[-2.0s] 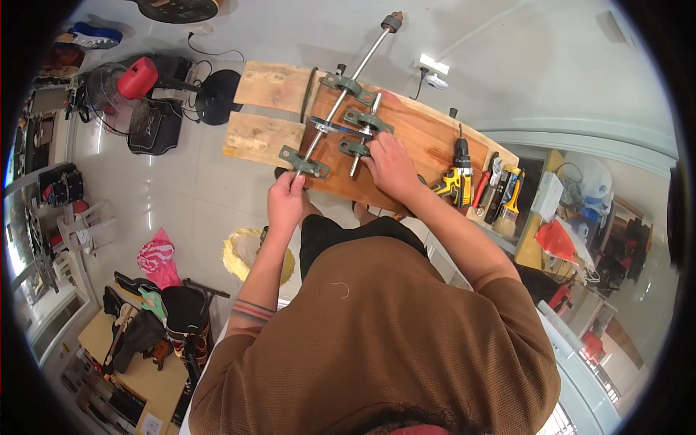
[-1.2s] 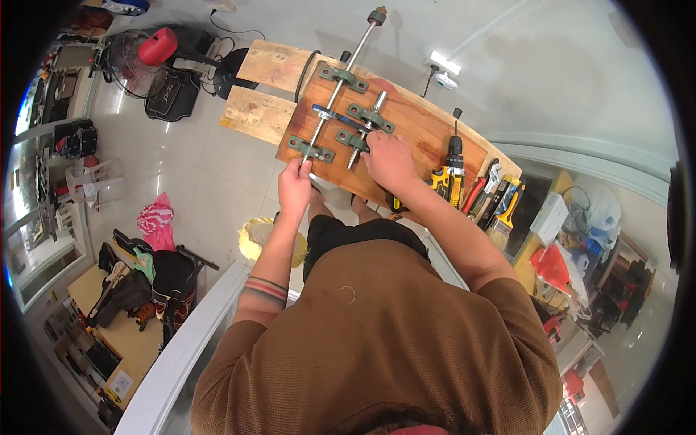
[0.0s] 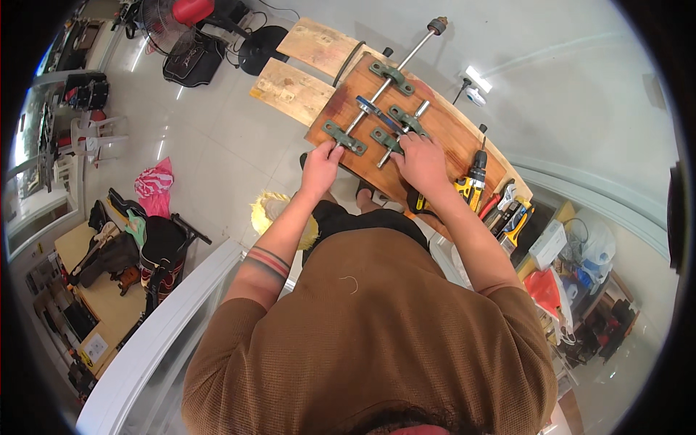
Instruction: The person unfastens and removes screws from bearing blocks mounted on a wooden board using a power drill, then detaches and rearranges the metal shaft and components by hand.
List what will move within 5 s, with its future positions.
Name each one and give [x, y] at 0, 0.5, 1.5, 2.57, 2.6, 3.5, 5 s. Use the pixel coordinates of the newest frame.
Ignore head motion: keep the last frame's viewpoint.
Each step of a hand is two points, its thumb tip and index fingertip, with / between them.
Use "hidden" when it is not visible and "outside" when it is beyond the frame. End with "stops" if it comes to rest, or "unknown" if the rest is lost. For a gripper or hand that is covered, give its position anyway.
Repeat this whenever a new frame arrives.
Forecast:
left hand: [339, 148]/[336, 154] [342, 150]/[340, 154] [342, 150]/[341, 154] [306, 169]/[300, 153] [299, 169]/[291, 152] outside [345, 159]/[333, 148]
right hand: [396, 156]/[403, 147] [397, 155]/[405, 143] [398, 155]/[406, 146] [408, 165]/[413, 145] [408, 166]/[413, 145] [362, 242]/[371, 226] [377, 125]/[381, 116]

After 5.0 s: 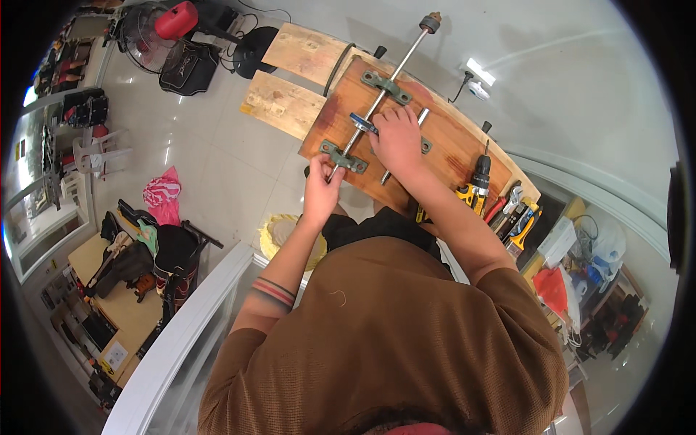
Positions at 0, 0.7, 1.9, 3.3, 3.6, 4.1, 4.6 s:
left hand: [343, 169]/[330, 159] [340, 172]/[328, 159] [340, 170]/[328, 158] [354, 171]/[327, 153] [355, 167]/[323, 146] [357, 168]/[326, 148] [333, 185]/[312, 161]
right hand: [373, 133]/[377, 123] [374, 135]/[377, 126] [390, 164]/[406, 117] [396, 151]/[415, 116] [395, 99]/[404, 86] [395, 99]/[402, 86] [426, 114]/[428, 101]

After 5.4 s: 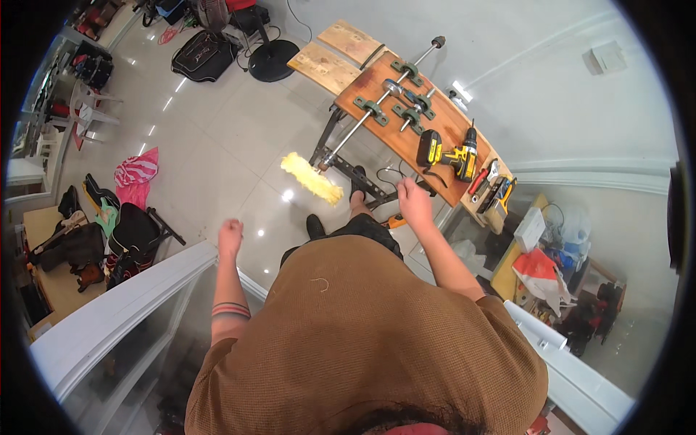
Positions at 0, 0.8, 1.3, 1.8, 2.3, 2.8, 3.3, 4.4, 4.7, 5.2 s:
left hand: [241, 222]/[239, 223] [261, 227]/[258, 225] [271, 215]/[268, 210] [266, 232]/[263, 228] [265, 235]/[262, 231] [265, 231]/[262, 226] [260, 240]/[257, 236] [260, 234]/[257, 229] [268, 233]/[265, 228] [258, 234]/[255, 230]
right hand: [399, 188]/[402, 190] [389, 241]/[389, 238] [386, 287]/[387, 287] [382, 239]/[383, 238] [388, 263]/[386, 258] [383, 254]/[384, 252] [385, 251]/[386, 253] [379, 252]/[380, 251] stops

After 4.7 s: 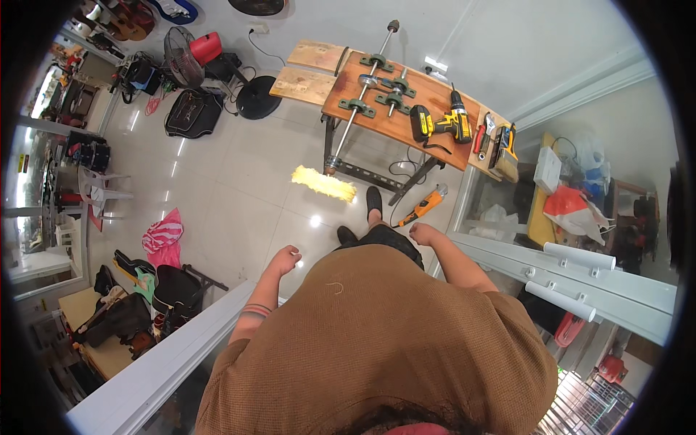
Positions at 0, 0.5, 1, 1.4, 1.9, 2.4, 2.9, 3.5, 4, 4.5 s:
left hand: [301, 255]/[297, 252] [292, 259]/[289, 257] [272, 219]/[270, 215] [309, 147]/[303, 135] [365, 126]/[346, 122] [357, 123]/[350, 125] [354, 120]/[347, 121] [362, 120]/[336, 109] [359, 122]/[337, 113] [338, 137]/[322, 125]
right hand: [409, 235]/[409, 234] [407, 237]/[408, 236] [397, 190]/[399, 193] [394, 80]/[399, 76] [380, 77]/[384, 70] [378, 73]/[382, 69] [376, 73]/[380, 68] [378, 75]/[382, 69] [384, 68]/[385, 62] [379, 85]/[375, 81]

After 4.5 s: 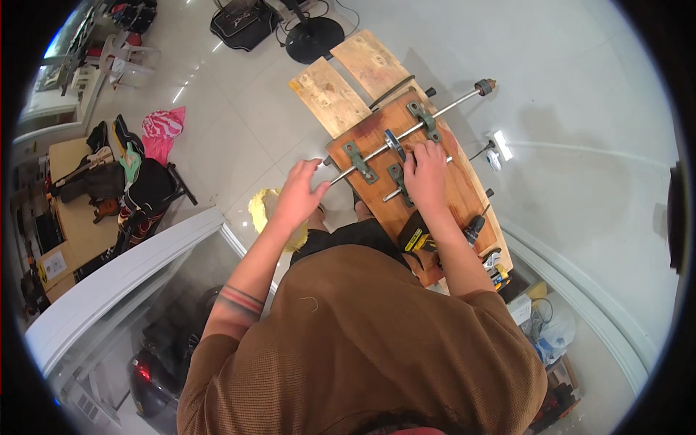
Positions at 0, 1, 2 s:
left hand: [327, 186]/[320, 161] [236, 239]/[236, 233] [182, 203]/[185, 200]
right hand: [410, 155]/[410, 148] [349, 181]/[348, 174] [197, 137]/[195, 138]

